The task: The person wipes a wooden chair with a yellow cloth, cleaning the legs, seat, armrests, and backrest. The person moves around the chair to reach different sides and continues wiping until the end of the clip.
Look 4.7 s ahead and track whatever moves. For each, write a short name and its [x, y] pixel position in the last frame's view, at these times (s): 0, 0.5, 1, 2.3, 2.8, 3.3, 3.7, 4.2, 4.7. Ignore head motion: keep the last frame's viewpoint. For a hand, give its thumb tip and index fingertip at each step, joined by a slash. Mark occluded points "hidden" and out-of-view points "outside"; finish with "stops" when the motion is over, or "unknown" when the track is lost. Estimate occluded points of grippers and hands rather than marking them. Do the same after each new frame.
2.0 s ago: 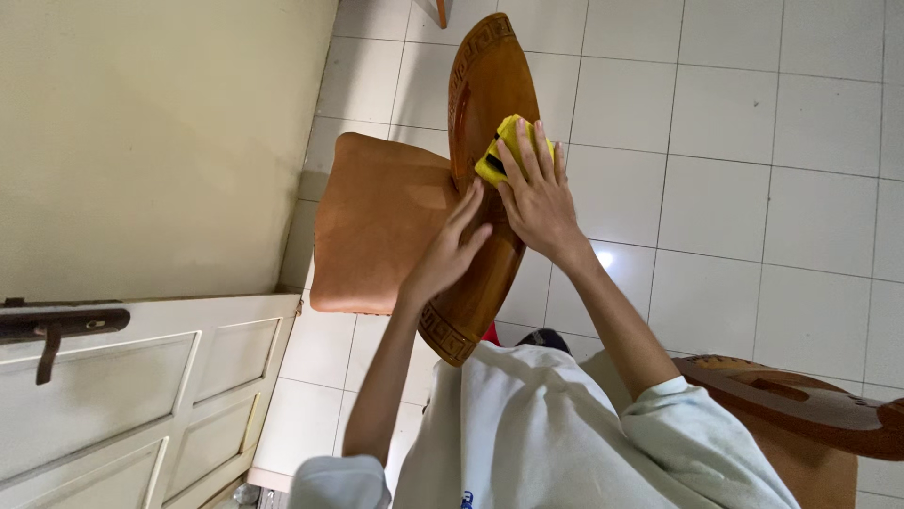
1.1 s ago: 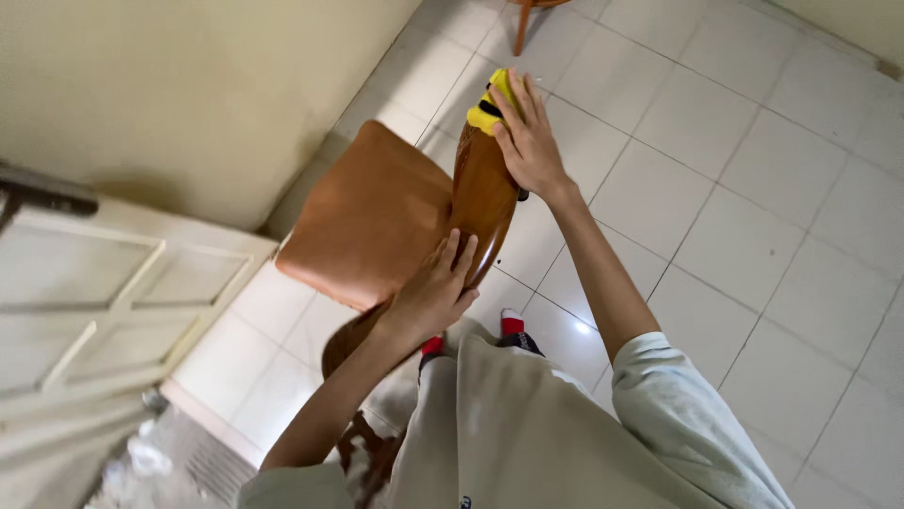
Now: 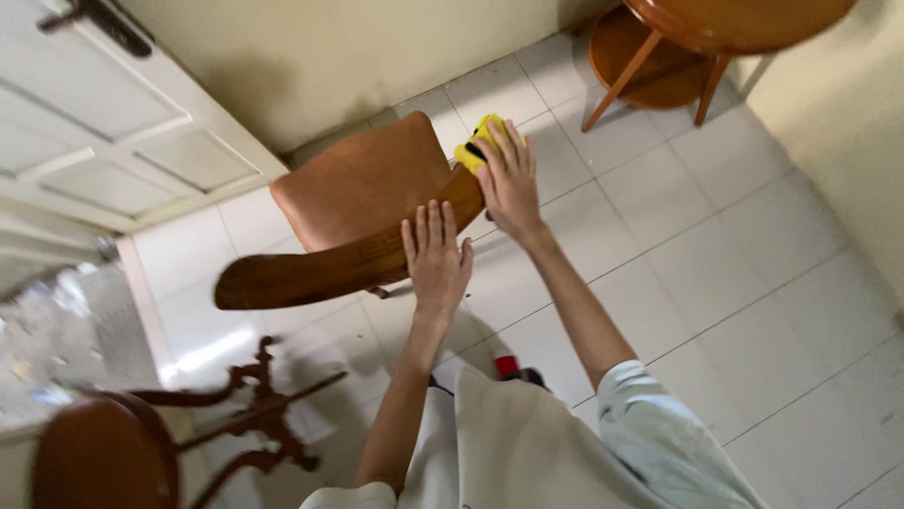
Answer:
yellow cloth with black trim: [484, 144] [507, 163] [514, 187] [547, 213] [560, 215] [558, 231] [538, 216] [531, 244] [547, 231]
left hand: [467, 237]/[443, 203] [486, 238]/[469, 212] [483, 232]/[465, 217] [506, 254]/[506, 259] [509, 255]/[509, 256] [508, 259]/[507, 261] stops
right hand: [479, 169]/[477, 141] [508, 186]/[502, 159] [506, 214]/[524, 185] [546, 225]/[557, 201] [552, 230]/[566, 207] [545, 244]/[564, 226] [548, 221]/[545, 202] [532, 249]/[540, 233] [538, 240]/[559, 225]

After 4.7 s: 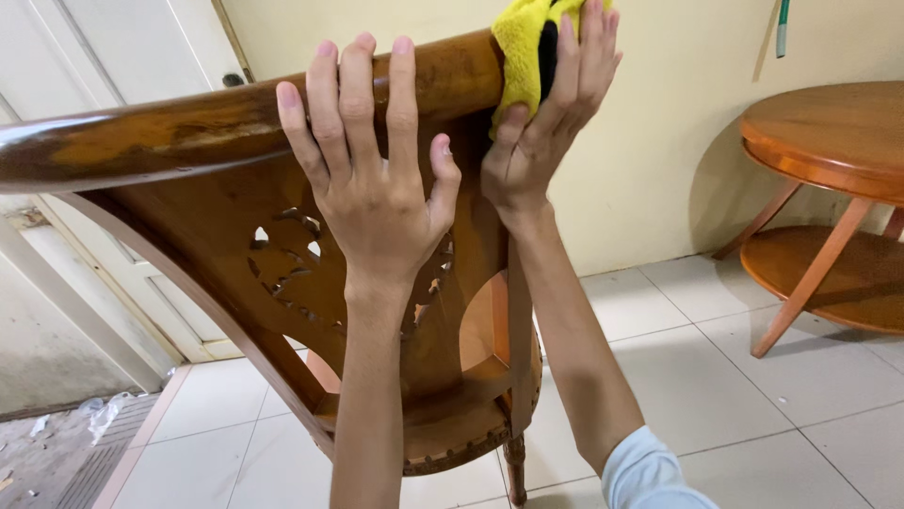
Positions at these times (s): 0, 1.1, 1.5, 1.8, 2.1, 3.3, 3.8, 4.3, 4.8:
yellow cloth with black trim: [537, 49] [560, 54] [475, 79] [509, 81] [533, 73] [536, 66] [355, 114] [620, 65] [500, 84]
left hand: [429, 134]/[399, 47] [355, 142]/[325, 53] [366, 134]/[335, 61] [355, 143]/[326, 82] [271, 188]/[202, 140] [275, 176]/[223, 112] [261, 184]/[214, 118] [244, 180]/[215, 116] [266, 195]/[221, 125]
right hand: [523, 97]/[565, 26] [550, 92]/[595, 22] [443, 113]/[489, 39] [501, 111]/[555, 38] [519, 110]/[572, 44] [487, 102]/[554, 50] [332, 159]/[334, 109] [614, 96]/[675, 46] [473, 125]/[542, 71]

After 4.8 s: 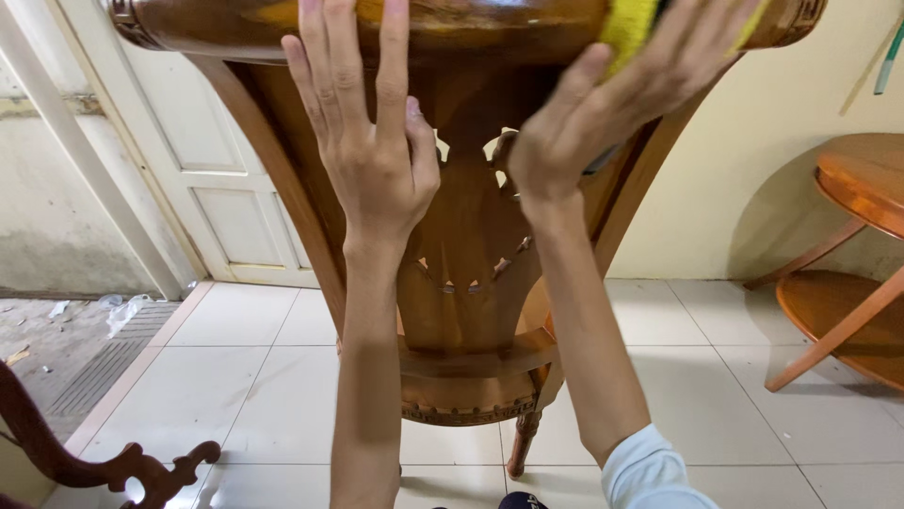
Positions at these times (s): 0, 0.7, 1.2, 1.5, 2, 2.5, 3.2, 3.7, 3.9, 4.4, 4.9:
yellow cloth with black trim: [657, 31] [470, 35] [467, 31] [423, 50] [313, 57] [475, 35] [222, 62] [452, 47] [381, 51] [256, 53] [510, 46]
left hand: [396, 104]/[391, 19] [421, 114]/[434, 41] [572, 24]/outside [499, 86]/[474, 31] [388, 84]/[290, 20] [461, 96]/[522, 46] [298, 77]/[158, 48] [484, 107]/[506, 47] [389, 94]/[417, 48] [352, 85]/[224, 64] [542, 104]/[566, 52]
right hand: [614, 69]/[705, 24] [450, 88]/[476, 17] [595, 162]/[610, 121] [594, 186]/[598, 158] [580, 188]/[573, 172] [551, 214]/[532, 206] [513, 220]/[493, 211] [569, 227]/[549, 217] [569, 229]/[551, 219] [544, 240]/[525, 231] [615, 239]/[591, 230]

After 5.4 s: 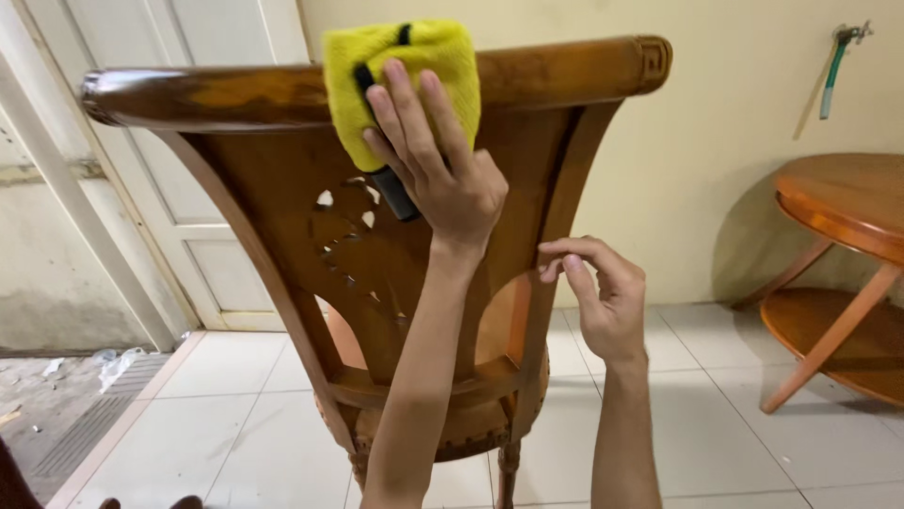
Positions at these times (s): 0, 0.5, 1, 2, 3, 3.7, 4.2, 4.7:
yellow cloth with black trim: [401, 91] [566, 83] [574, 130] [554, 121] [548, 132] [545, 162] [545, 173] [555, 122]
left hand: [444, 142]/[427, 83] [579, 127]/[621, 66] [579, 175]/[609, 128] [441, 261]/[443, 220] [436, 262]/[444, 222] [433, 263]/[443, 221] stops
right hand: [568, 256]/[547, 251] [617, 254]/[596, 246] [639, 221]/[636, 193] [522, 153]/[563, 118] [532, 164]/[558, 130] [542, 209]/[546, 159] [536, 218]/[542, 171] [553, 167]/[563, 117]

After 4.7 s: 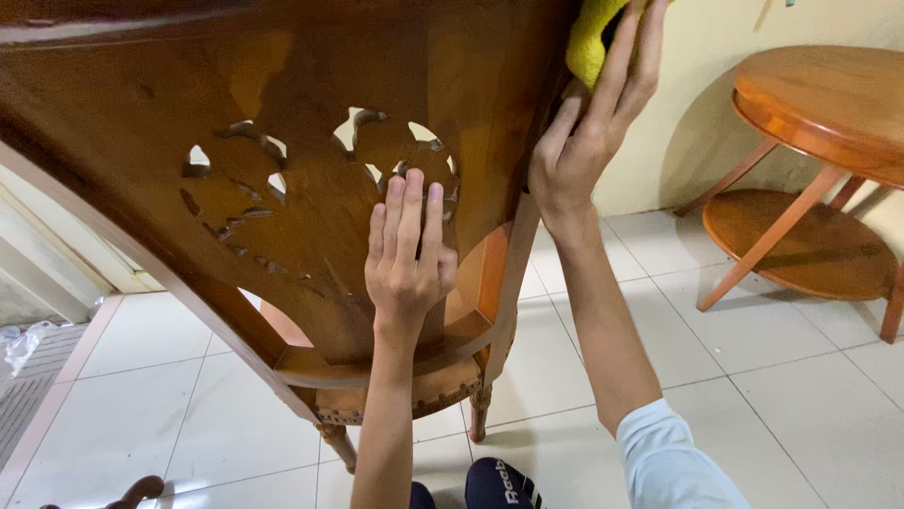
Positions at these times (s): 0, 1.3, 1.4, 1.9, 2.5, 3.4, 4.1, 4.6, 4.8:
yellow cloth with black trim: [600, 34] [560, 133] [555, 140] [595, 50] [570, 127] [580, 78] [558, 118] [567, 103] [556, 125]
right hand: [583, 101]/[622, 26] [542, 183]/[567, 129] [541, 191]/[562, 139] [568, 116]/[607, 57] [544, 168]/[579, 121] [572, 124]/[603, 72] [546, 177]/[563, 117] [548, 166]/[570, 105] [543, 184]/[562, 118]

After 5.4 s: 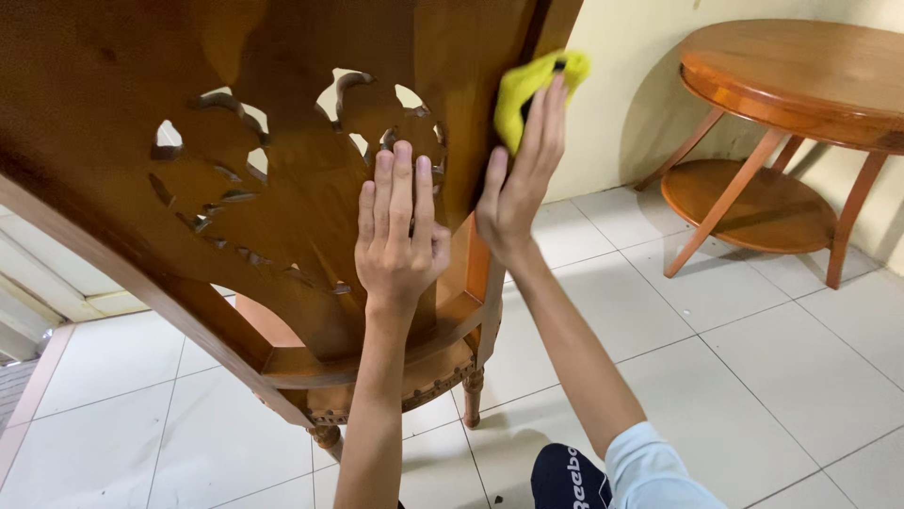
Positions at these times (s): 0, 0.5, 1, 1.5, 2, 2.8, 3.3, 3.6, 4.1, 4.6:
yellow cloth with black trim: [534, 93] [567, 43] [530, 138] [541, 110] [533, 126] [531, 137] [518, 198] [528, 153] [528, 203] [544, 137]
left hand: [409, 215]/[418, 156] [412, 215]/[423, 159] [408, 213]/[420, 158] [411, 212]/[421, 157] [410, 215]/[421, 160] [410, 213]/[421, 157] [409, 214]/[421, 158] [412, 212]/[423, 156] [422, 211]/[437, 157] [422, 212]/[437, 157]
right hand: [507, 148]/[540, 98] [548, 100]/[575, 48] [526, 185]/[534, 131] [537, 168]/[543, 105] [545, 175]/[544, 117] [529, 180]/[536, 135] [517, 239]/[519, 200] [527, 200]/[532, 150] [522, 241]/[525, 201] [532, 189]/[546, 135]

